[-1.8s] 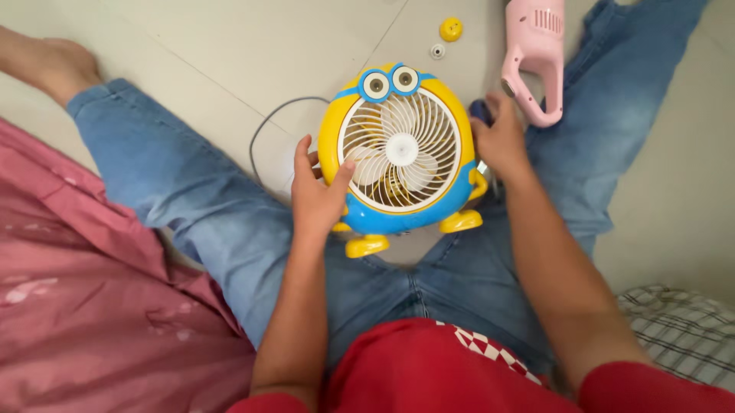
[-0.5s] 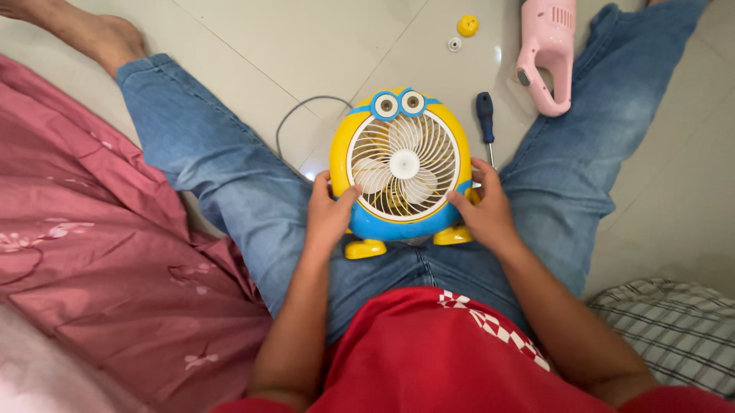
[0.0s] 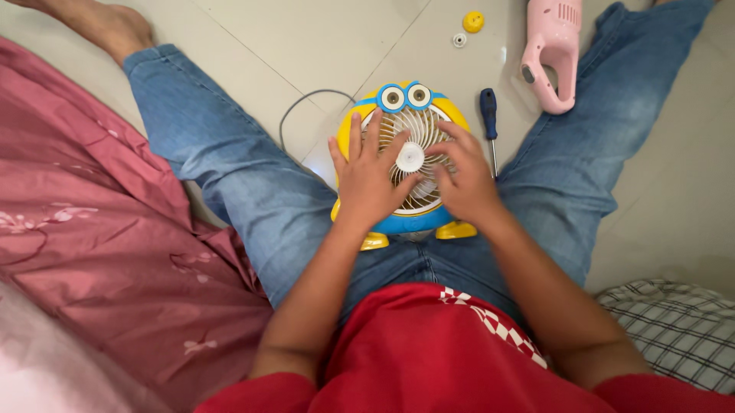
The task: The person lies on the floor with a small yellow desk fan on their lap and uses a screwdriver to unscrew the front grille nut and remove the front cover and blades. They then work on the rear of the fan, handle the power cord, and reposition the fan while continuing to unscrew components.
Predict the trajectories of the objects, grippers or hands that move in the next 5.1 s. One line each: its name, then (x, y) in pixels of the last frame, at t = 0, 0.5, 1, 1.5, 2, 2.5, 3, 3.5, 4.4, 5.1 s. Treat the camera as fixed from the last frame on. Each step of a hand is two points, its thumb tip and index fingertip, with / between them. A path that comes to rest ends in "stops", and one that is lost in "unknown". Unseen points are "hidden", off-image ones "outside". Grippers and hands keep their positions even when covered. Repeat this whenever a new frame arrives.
white plastic grille nut: (410, 156) (432, 169) (438, 144) (449, 133) (457, 130) (466, 124) (466, 117) (462, 117) (497, 81) outside
left hand: (417, 181)/(407, 134) (441, 185)/(437, 150) (448, 155)/(440, 121) (456, 140)/(451, 130) (482, 144)/(475, 132) (513, 135)/(500, 109) (514, 135)/(501, 104) (501, 106)/(490, 82) (494, 55)/(507, 17) (472, 11)/outside
right hand: (436, 171)/(433, 155) (449, 177)/(441, 161) (457, 147)/(452, 131) (470, 139)/(471, 120) (496, 134)/(489, 111) (518, 122)/(508, 98) (514, 109)/(513, 86) (497, 104)/(512, 75) (548, 25)/outside outside

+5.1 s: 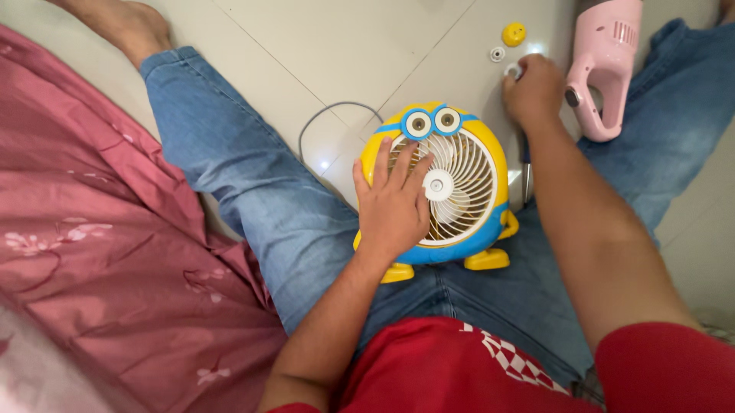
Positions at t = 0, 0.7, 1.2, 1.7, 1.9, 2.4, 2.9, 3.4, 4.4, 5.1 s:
round white fan grille: (438, 185) (438, 185) (438, 185) (461, 199) (459, 205) (459, 206) (469, 210) (509, 215) (503, 192) (405, 16)
white plastic grille nut: (513, 72) (543, 48) stops
left hand: (419, 194)/(428, 159) (413, 144)/(418, 116) (426, 199)/(425, 186) (431, 222)/(431, 208) (427, 224)/(428, 215) (426, 228)/(425, 219) (427, 222)/(411, 193) (448, 259)/(460, 270) (453, 221)/(451, 211) (384, 33)/(386, 39)
right hand: (501, 71)/(518, 59) (508, 150)/(518, 136) (525, 226)/(531, 211) (521, 248)/(529, 237) (514, 259)/(526, 246) (527, 242)/(550, 210) (553, 219)/(550, 205) (632, 251)/(637, 263) (619, 229)/(644, 213) (581, 169)/(581, 157)

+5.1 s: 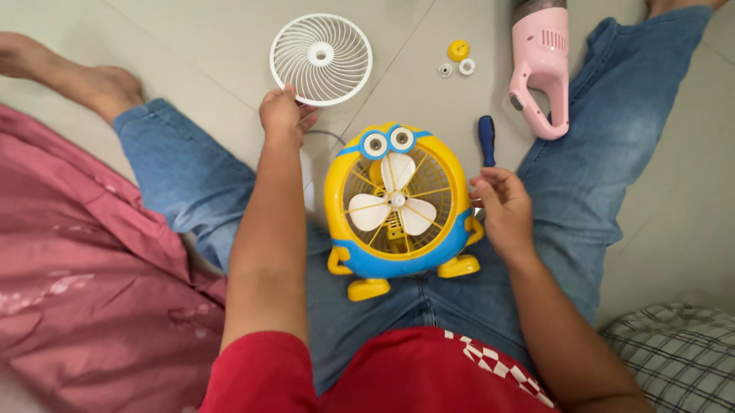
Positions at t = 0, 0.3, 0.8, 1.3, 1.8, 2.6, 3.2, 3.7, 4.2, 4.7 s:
yellow and blue cartoon desk fan: (396, 204) (396, 204) (396, 204) (396, 204) (396, 204) (416, 194) (413, 188) (411, 181) (413, 176) (417, 173)
round white fan grille: (320, 57) (344, 29) (349, 62) stops
blue-handled screwdriver: (488, 156) (488, 156) (488, 156) (488, 156) (488, 156) (506, 152) (499, 117) (427, 120) (440, 87) (442, 84)
left hand: (290, 80)/(295, 84) (306, 49)/(295, 60) outside outside outside (393, 220)/(362, 187) (359, 222)/(336, 182) (340, 217)/(315, 175) (355, 156)/(315, 135) (380, 117)/(370, 130)
right hand: (482, 184)/(483, 172) (493, 155)/(493, 144) (409, 238)/(389, 234) (395, 294)/(375, 291) (410, 307)/(389, 307) (493, 160)/(519, 151) (483, 136)/(492, 123) (404, 142)/(415, 129) (401, 109)/(411, 114) (401, 114)/(428, 108)

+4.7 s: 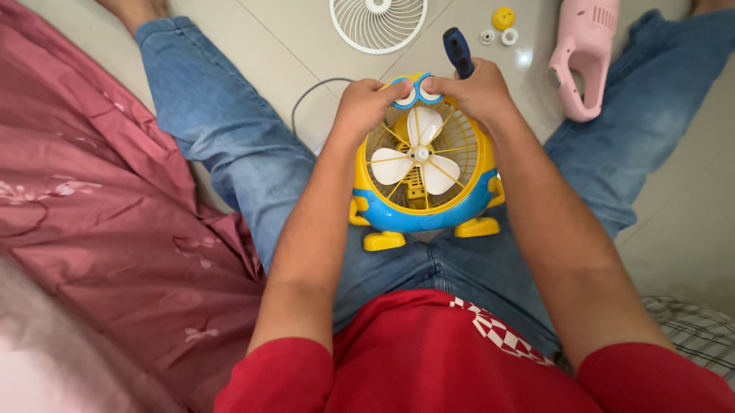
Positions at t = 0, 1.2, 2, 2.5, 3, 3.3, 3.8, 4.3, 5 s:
yellow and blue cartoon desk fan: (423, 158) (433, 160) (434, 161) stops
blue-handled screwdriver: (465, 69) (597, 139) (520, 142) (500, 146) (498, 153) (494, 153) (502, 153) (507, 145) (507, 145)
left hand: (406, 87)/(392, 101) (448, 153)/(449, 142) (451, 162)/(451, 149) (451, 161)/(451, 150) (450, 167)/(452, 154) (451, 166)/(451, 153) (456, 166)/(456, 154) stops
right hand: (427, 87)/(455, 86) (641, 149)/(600, 129) (600, 138)/(517, 148) (538, 145)/(533, 116) (499, 153)/(544, 150) (497, 153)/(536, 156) (523, 157)/(542, 148) (511, 146)/(550, 132) (531, 150)/(542, 138)

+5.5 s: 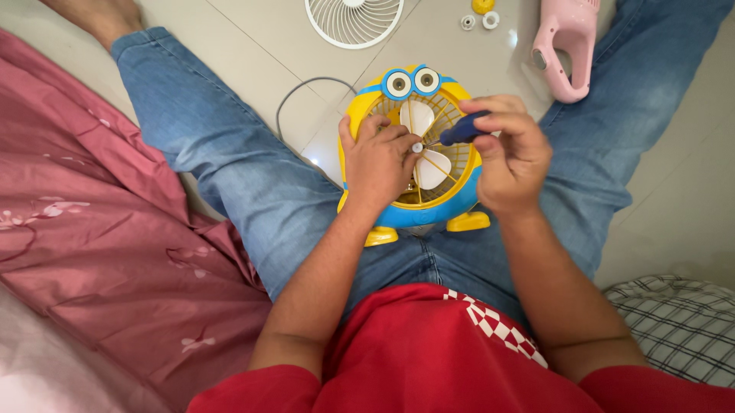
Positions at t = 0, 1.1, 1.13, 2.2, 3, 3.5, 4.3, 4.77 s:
yellow and blue cartoon desk fan: (413, 151) (412, 154) (411, 155) (407, 149) (406, 144) (404, 143) (403, 136) (408, 134)
blue-handled screwdriver: (457, 133) (449, 142) (448, 141) (474, 120) (425, 125) (406, 125) (401, 117) (406, 116)
left hand: (417, 156)/(418, 142) (415, 158)/(414, 143) (415, 158)/(414, 143) (401, 163)/(390, 144) (399, 156)/(390, 139) (395, 155)/(388, 139) (395, 148)/(387, 138) (398, 144)/(392, 134)
right hand: (472, 141)/(482, 126) (439, 156)/(465, 128) (441, 154)/(464, 128) (476, 131)/(520, 111) (413, 147)/(441, 118) (395, 133)/(413, 123) (385, 133)/(413, 110) (412, 133)/(424, 115)

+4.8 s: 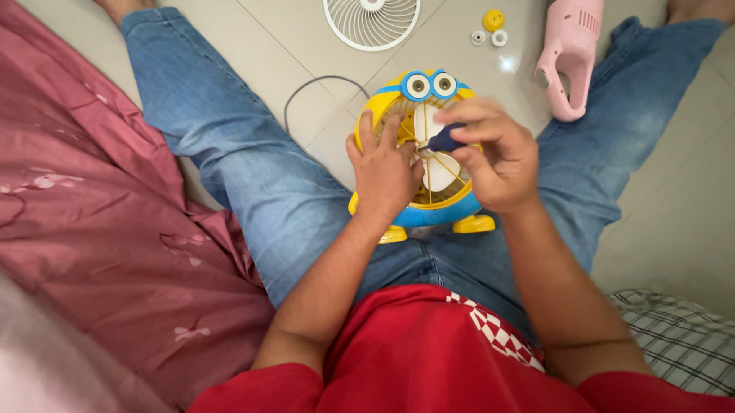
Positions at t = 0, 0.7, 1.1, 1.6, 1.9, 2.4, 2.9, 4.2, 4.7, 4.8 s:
yellow and blue cartoon desk fan: (427, 154) (431, 149) (432, 149) (430, 157) (409, 171) (393, 162) (391, 168) (390, 176) stops
blue-handled screwdriver: (444, 140) (459, 130) (462, 126) (464, 150) (442, 152) (431, 145) (397, 165) (393, 175) (403, 160) (408, 160)
left hand: (417, 163)/(411, 152) (419, 160)/(415, 147) (421, 159)/(417, 147) (421, 167)/(415, 155) (379, 165)/(364, 127) (354, 152)/(329, 114) (351, 156)/(327, 118) (352, 163)/(324, 121) (405, 172)/(404, 164) (404, 171)/(402, 162)
right hand: (449, 156)/(462, 141) (442, 151)/(480, 115) (465, 135)/(482, 114) (467, 164)/(480, 133) (467, 148)/(473, 118) (430, 119)/(490, 134) (401, 187)/(423, 150) (409, 191)/(414, 167) (402, 152)/(429, 134) (399, 158)/(443, 148)

